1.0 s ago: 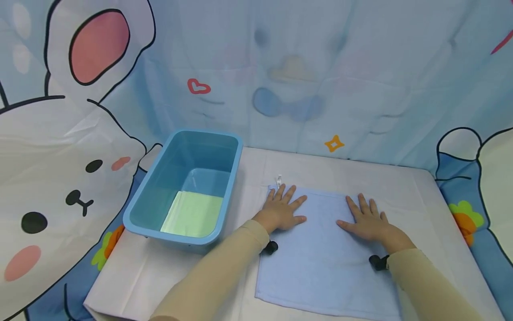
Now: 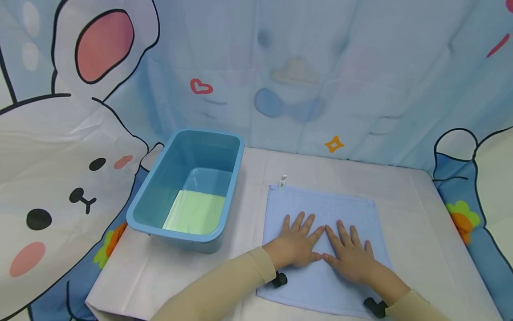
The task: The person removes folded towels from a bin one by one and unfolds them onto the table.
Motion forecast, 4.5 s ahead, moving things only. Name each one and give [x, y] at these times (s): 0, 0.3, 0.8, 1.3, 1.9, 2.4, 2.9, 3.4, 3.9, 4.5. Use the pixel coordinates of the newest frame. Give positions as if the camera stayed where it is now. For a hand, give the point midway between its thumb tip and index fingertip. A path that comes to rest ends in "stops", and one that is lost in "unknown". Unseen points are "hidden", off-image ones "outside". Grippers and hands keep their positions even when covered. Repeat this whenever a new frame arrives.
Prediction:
light blue towel: [325, 248] [325, 248] [325, 248] [325, 248] [325, 248] [325, 248] [325, 248] [324, 250] [325, 249] [337, 251]
left hand: [336, 239] [333, 248] [327, 261] [321, 271] [313, 280] [312, 219] [291, 179] [290, 186] [291, 187] [297, 189]
right hand: [335, 238] [339, 248] [343, 257] [345, 269] [350, 290] [361, 255] [391, 236] [387, 231] [392, 232] [407, 234]

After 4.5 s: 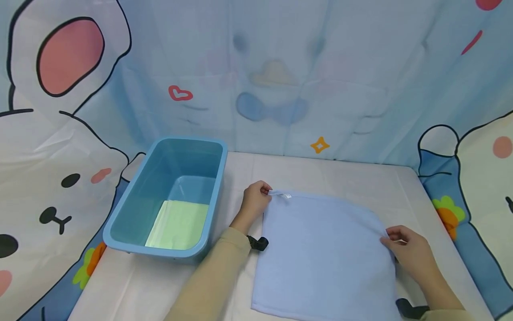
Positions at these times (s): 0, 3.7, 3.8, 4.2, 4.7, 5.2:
light blue towel: [325, 254] [382, 254] stops
left hand: [285, 192] [369, 301] [369, 300] [367, 297] [326, 237] [191, 211]
right hand: [394, 232] [413, 213] stops

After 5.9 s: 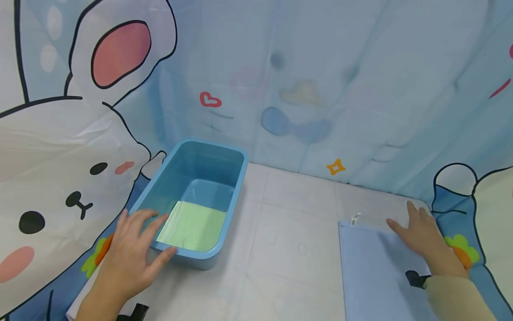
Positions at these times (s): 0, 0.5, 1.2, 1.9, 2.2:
left hand: [190, 229] [185, 239] [177, 243] [177, 243] unknown
right hand: [409, 210] [377, 177] [312, 151] [246, 134] unknown

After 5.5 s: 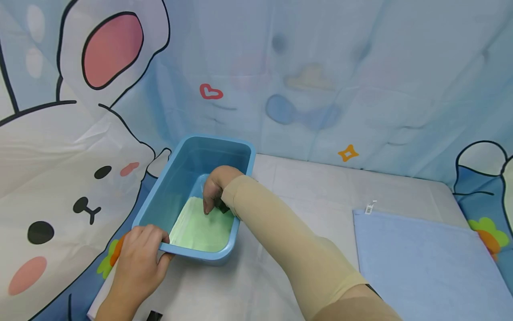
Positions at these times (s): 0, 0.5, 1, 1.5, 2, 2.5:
light green towel: [201, 226] [200, 223] [202, 219] [197, 210] [192, 195] hidden
right hand: [223, 209] [209, 200] [205, 194] [196, 184] [194, 169] unknown

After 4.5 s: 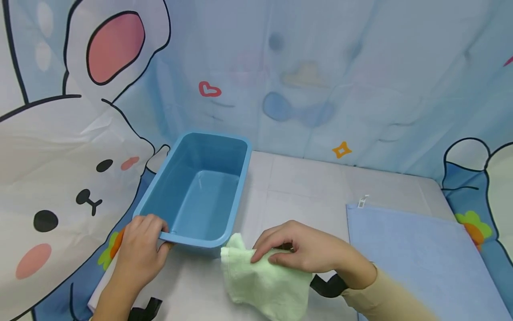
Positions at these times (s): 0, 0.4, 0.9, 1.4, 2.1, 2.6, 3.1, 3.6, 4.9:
light green towel: [267, 281] [264, 256] [269, 231] [271, 224] [272, 227] [272, 229] [273, 230] [275, 229] [292, 230]
left hand: [187, 235] [187, 236] [186, 236] [188, 235] [245, 257] [286, 258] [281, 250] [279, 249] [280, 254]
right hand: [275, 254] [279, 226] [286, 205] [286, 199] [270, 192] [262, 196] [268, 198] [276, 194] [326, 202]

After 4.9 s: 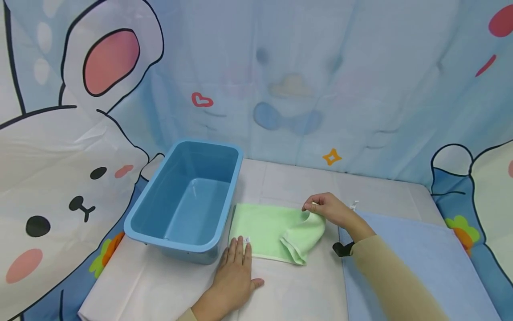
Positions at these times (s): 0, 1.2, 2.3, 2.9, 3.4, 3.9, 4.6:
light green towel: [277, 232] [281, 233] [283, 231] [284, 232] [285, 237] [280, 244] [270, 249]
left hand: [271, 259] [271, 256] [281, 248] [275, 228] unknown
right hand: [316, 207] [342, 207] [344, 224] [342, 238] [338, 252] [324, 267] [304, 276]

